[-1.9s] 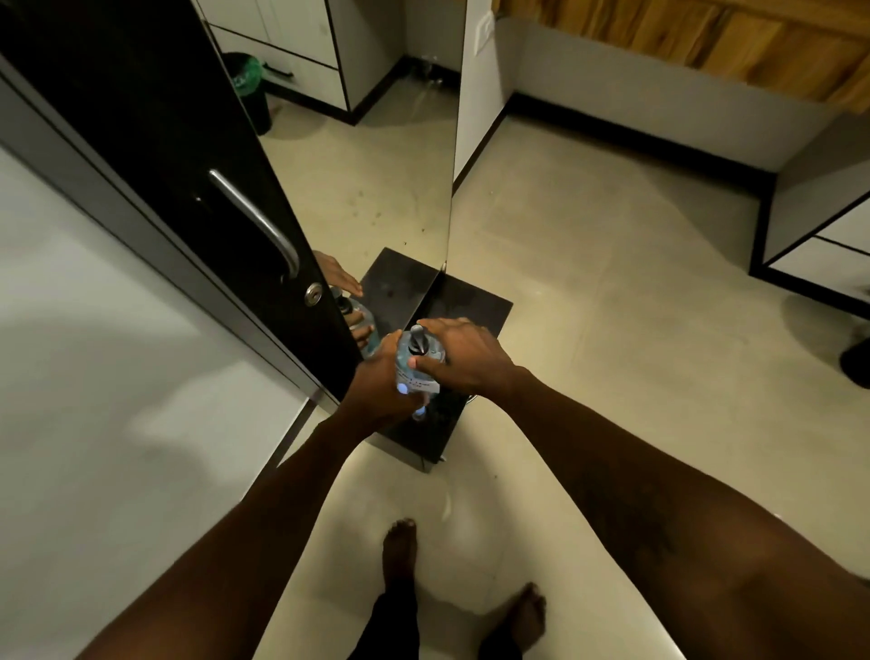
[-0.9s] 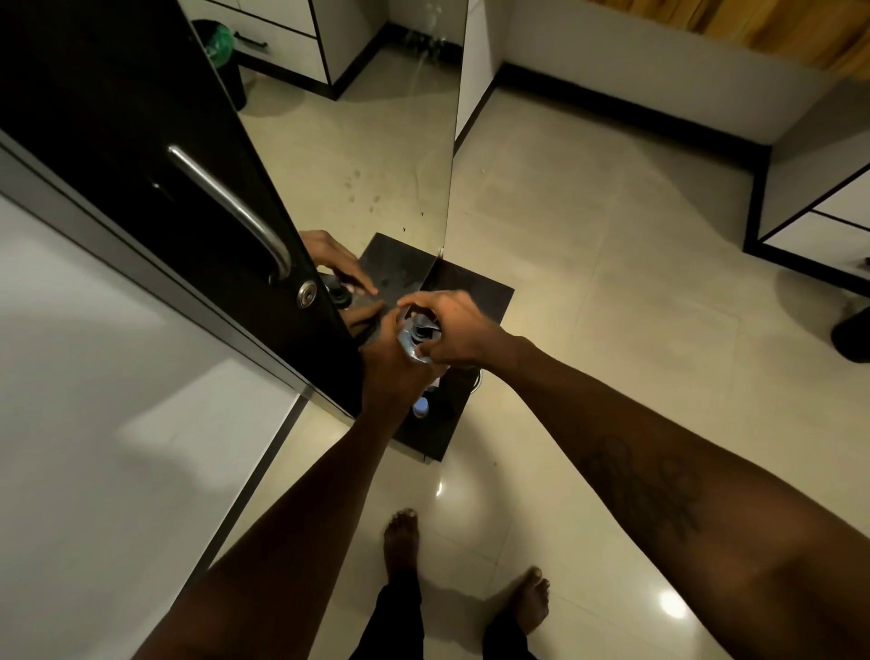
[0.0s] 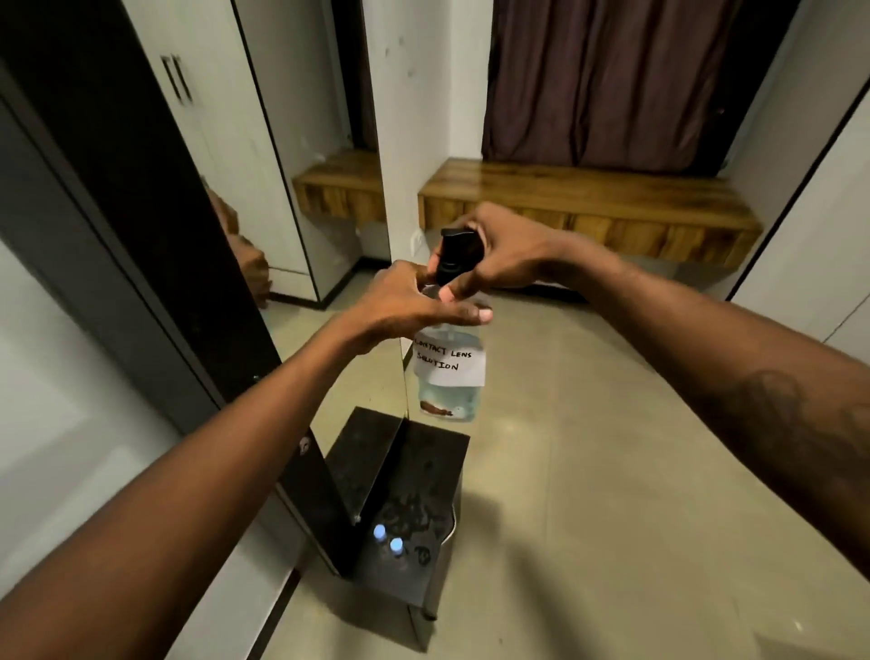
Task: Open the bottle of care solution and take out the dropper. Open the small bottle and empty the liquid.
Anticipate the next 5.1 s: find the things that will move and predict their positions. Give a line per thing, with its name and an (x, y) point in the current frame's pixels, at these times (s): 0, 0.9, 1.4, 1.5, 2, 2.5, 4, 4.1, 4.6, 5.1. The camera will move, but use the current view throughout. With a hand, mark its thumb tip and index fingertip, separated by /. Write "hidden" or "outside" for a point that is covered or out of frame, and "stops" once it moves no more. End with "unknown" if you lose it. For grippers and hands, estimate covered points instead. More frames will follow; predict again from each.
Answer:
clear labelled solution bottle: (450, 365) (549, 324) (519, 330) (510, 334) (460, 375) (412, 420) (404, 471) (394, 471) stops
black pump dropper with white tube: (458, 256) (548, 182) (528, 187) (516, 196) (529, 210) (521, 320) (428, 494) stops
small clear vial: (381, 542) (381, 542) (381, 542) (381, 542) (381, 542) (381, 542) (381, 542) (381, 542) (385, 513) (390, 476)
small blue cap: (379, 531) (379, 531) (379, 531) (379, 531) (379, 531) (379, 531) (379, 531) (379, 531) (390, 499) (403, 458)
left hand: (482, 318)/(459, 305) (562, 281)/(540, 240) (530, 294)/(513, 252) (521, 298)/(507, 244) (471, 367)/(462, 329) (422, 428)/(419, 379) (390, 485)/(406, 435) (386, 486)/(399, 426) (357, 538)/(357, 510) (395, 488)/(382, 456)
right hand: (450, 294)/(442, 271) (524, 202)/(533, 154) (519, 218)/(505, 169) (534, 220)/(492, 177) (552, 185)/(530, 179) (541, 323)/(539, 314) (425, 510)/(439, 501) (428, 505)/(436, 501) (365, 538)/(366, 527) (407, 448)/(399, 431)

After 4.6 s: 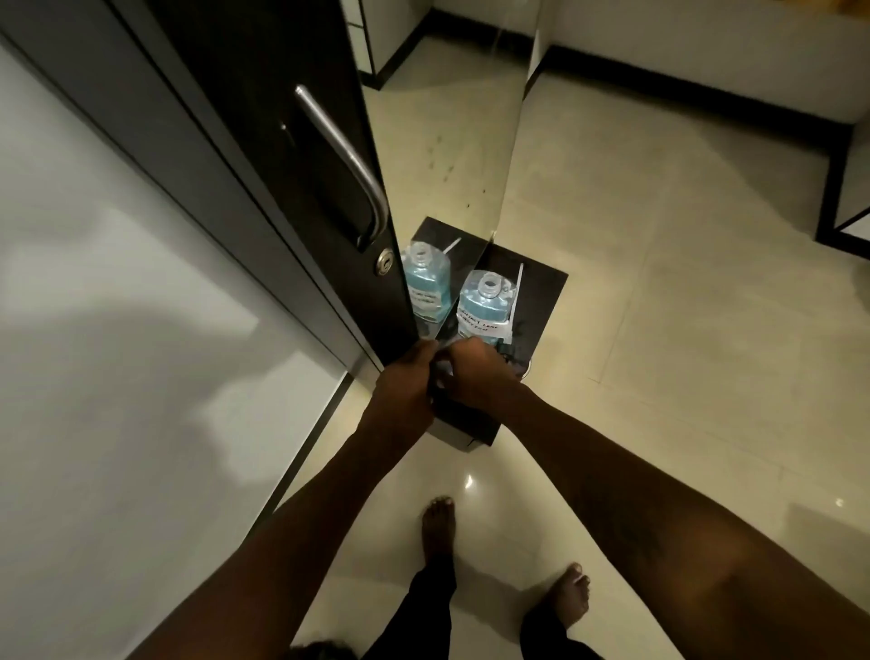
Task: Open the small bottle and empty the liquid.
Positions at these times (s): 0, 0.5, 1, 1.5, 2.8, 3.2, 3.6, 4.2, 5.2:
small clear vial: (474, 356) (498, 319) (711, 197) (606, 238) (440, 386) (444, 379) stops
small clear vial: (474, 395) (474, 395) (474, 395) (474, 395) (474, 395) (474, 395) (473, 398) (549, 344) (631, 304)
small blue cap: (483, 344) (524, 299) hidden hidden (472, 366) stops
small blue cap: (475, 385) (475, 385) (475, 385) (475, 385) (475, 385) (475, 385) (474, 388) (589, 302) (594, 300)
left hand: (438, 379)/(439, 346) (518, 343)/(499, 293) (761, 230)/(783, 160) (619, 271)/(651, 227) (446, 389)/(438, 379) (449, 387)/(439, 375) (452, 417)/(441, 401) (578, 361)/(575, 312) (638, 325)/(640, 268)
right hand: (442, 375)/(443, 363) (544, 288)/(533, 259) outside/(864, 110) (675, 184)/(654, 187) (478, 369)/(471, 365) (479, 374)/(471, 368) (474, 391)/(470, 382) (588, 313)/(597, 322) (675, 267)/(668, 249)

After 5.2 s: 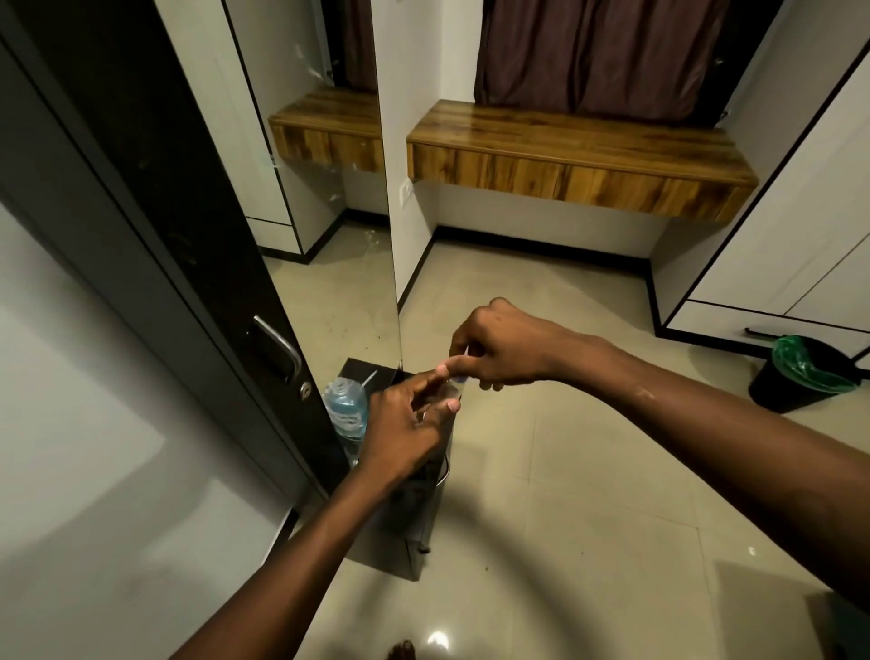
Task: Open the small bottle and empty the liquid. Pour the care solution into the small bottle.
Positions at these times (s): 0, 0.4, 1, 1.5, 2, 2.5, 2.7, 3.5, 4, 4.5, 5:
clear labelled solution bottle: (395, 418) (395, 418) (395, 418) (395, 418) (395, 418) (393, 413) (395, 414) (457, 311) (462, 392) (481, 429) (489, 435)
small clear vial: (446, 392) (392, 453) (396, 494) stops
small blue cap: (435, 395) (435, 394) (416, 471) (415, 490) stops
left hand: (452, 403)/(447, 372) (408, 468)/(396, 446) (405, 502)/(398, 497) (398, 497)/(393, 497) (379, 492)/(369, 486) (389, 421)/(369, 401) (387, 427)/(371, 404) (433, 341)/(421, 308) (382, 471)/(373, 455) (378, 499)/(371, 475) (374, 475)/(361, 471)
right hand: (445, 369)/(448, 360) (441, 408)/(428, 392) (421, 480)/(424, 479) (410, 496)/(414, 495) (418, 467)/(424, 453) (382, 428)/(395, 388) (383, 426)/(392, 398) (445, 253)/(449, 248) (441, 398)/(455, 352) (458, 436)/(469, 391) (459, 442)/(478, 388)

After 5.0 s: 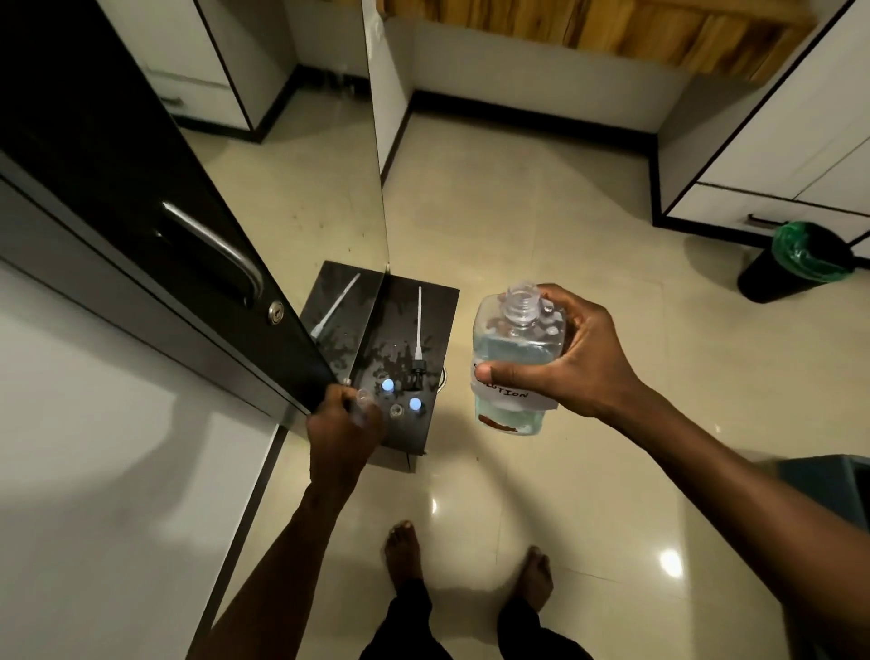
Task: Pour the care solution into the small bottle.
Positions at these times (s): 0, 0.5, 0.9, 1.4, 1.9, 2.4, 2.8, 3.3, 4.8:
clear labelled solution bottle: (517, 361) (548, 275) (569, 245) (575, 232) (587, 230) (593, 228) (591, 228) (592, 229) (487, 322)
small clear vial: (363, 407) (438, 312) (481, 305) (480, 294) (480, 301) (481, 302) (478, 302) (477, 305) (370, 389)
left hand: (372, 401)/(357, 397) (467, 328)/(432, 265) (522, 318)/(482, 243) (516, 304)/(476, 232) (516, 310)/(479, 240) (515, 314)/(483, 243) (513, 312)/(480, 244) (514, 317)/(477, 249) (386, 393)/(371, 373)
right hand: (487, 376)/(507, 304) (536, 328)/(545, 224) (574, 292)/(577, 176) (585, 278)/(581, 146) (602, 266)/(583, 145) (611, 258)/(590, 141) (607, 253)/(584, 134) (613, 255)/(590, 137) (445, 336)/(483, 263)

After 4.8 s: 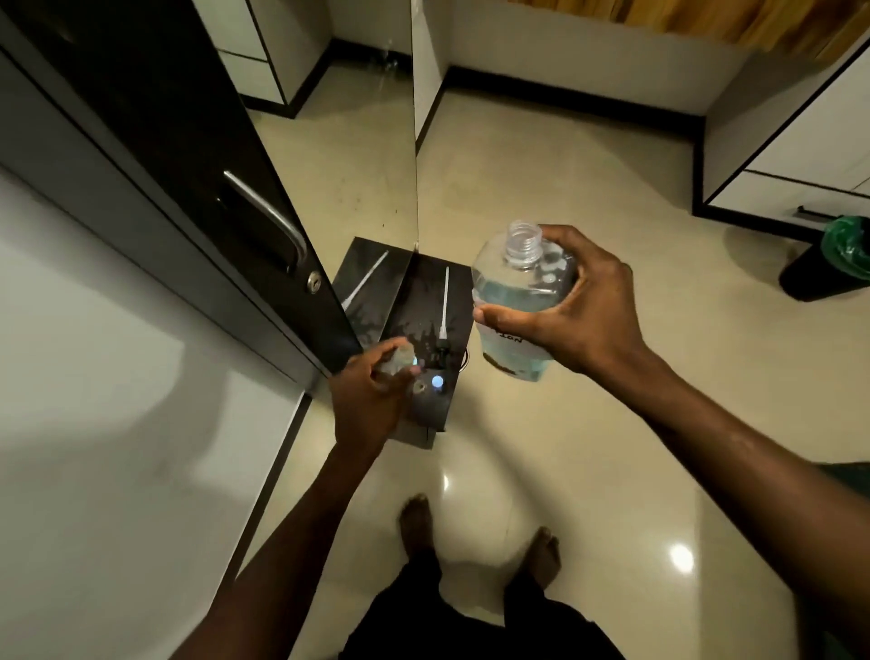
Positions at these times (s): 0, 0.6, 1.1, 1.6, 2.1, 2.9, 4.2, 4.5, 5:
clear labelled solution bottle: (521, 299) (517, 341) (532, 356) (560, 367) (595, 339) (618, 308) (662, 232) stops
small clear vial: (397, 361) (392, 386) hidden hidden hidden hidden hidden hidden hidden
small clear vial: (419, 388) (419, 388) (419, 388) (435, 372) (465, 341) (527, 262) (540, 269) stops
left hand: (413, 366)/(398, 345) (400, 394)/(395, 379) (419, 403)/(415, 364) (417, 395)/(416, 385) (463, 340)/(458, 315) (565, 263)/(525, 217) (586, 279)/(563, 229) (588, 280)/(560, 230) (588, 281)/(553, 231)
right hand: (479, 312)/(522, 237) (489, 360)/(517, 302) (505, 372)/(535, 314) (532, 388)/(565, 328) (551, 357)/(599, 282) (559, 310)/(632, 224) (665, 261)/(663, 159) (673, 253)/(659, 152) (675, 248)/(657, 152)

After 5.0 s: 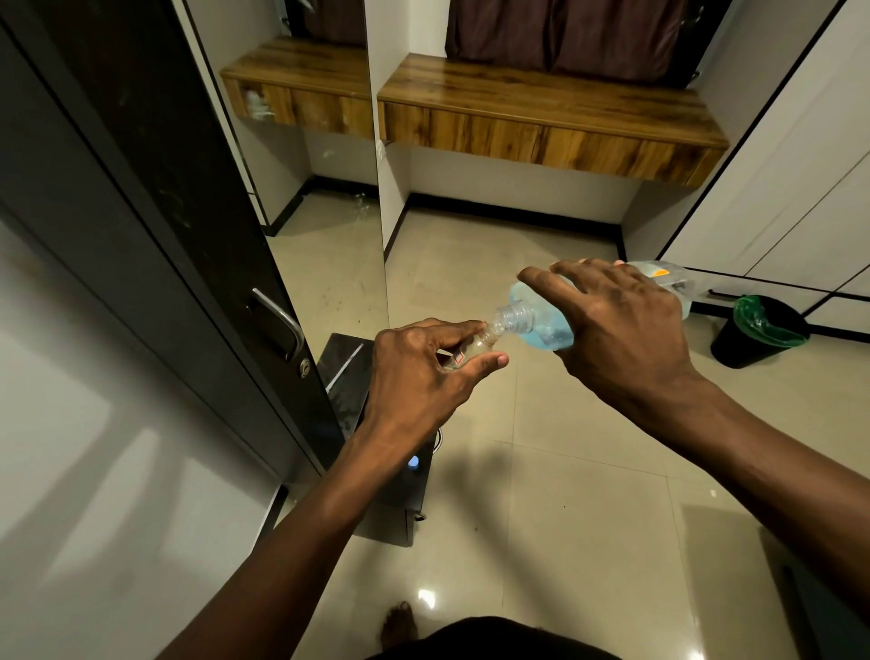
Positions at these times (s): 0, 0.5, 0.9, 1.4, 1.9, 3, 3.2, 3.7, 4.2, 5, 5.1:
clear labelled solution bottle: (557, 313) (554, 311) (553, 310) (551, 310) (550, 310) (512, 324) (497, 358) (478, 381) (480, 399) (390, 389) (384, 394)
small clear vial: (474, 347) (471, 346) (469, 347) (467, 348) (467, 348) (451, 361) (428, 389) (395, 475) (400, 473) (395, 466) (395, 466)
left hand: (506, 350)/(481, 319) (503, 348)/(476, 316) (501, 349)/(475, 317) (497, 351)/(473, 318) (496, 351)/(474, 319) (477, 367)/(454, 336) (450, 398)/(429, 374) (404, 477)/(397, 470) (407, 479)/(402, 472) (374, 452)/(359, 434) (377, 466)/(360, 439)
right hand: (568, 326)/(541, 267) (570, 325)/(538, 265) (568, 324)/(535, 265) (564, 324)/(531, 265) (562, 322)/(531, 264) (498, 361)/(503, 286) (464, 377)/(486, 310) (448, 389)/(479, 339) (452, 412)/(480, 365) (399, 403)/(377, 372) (399, 403)/(369, 378)

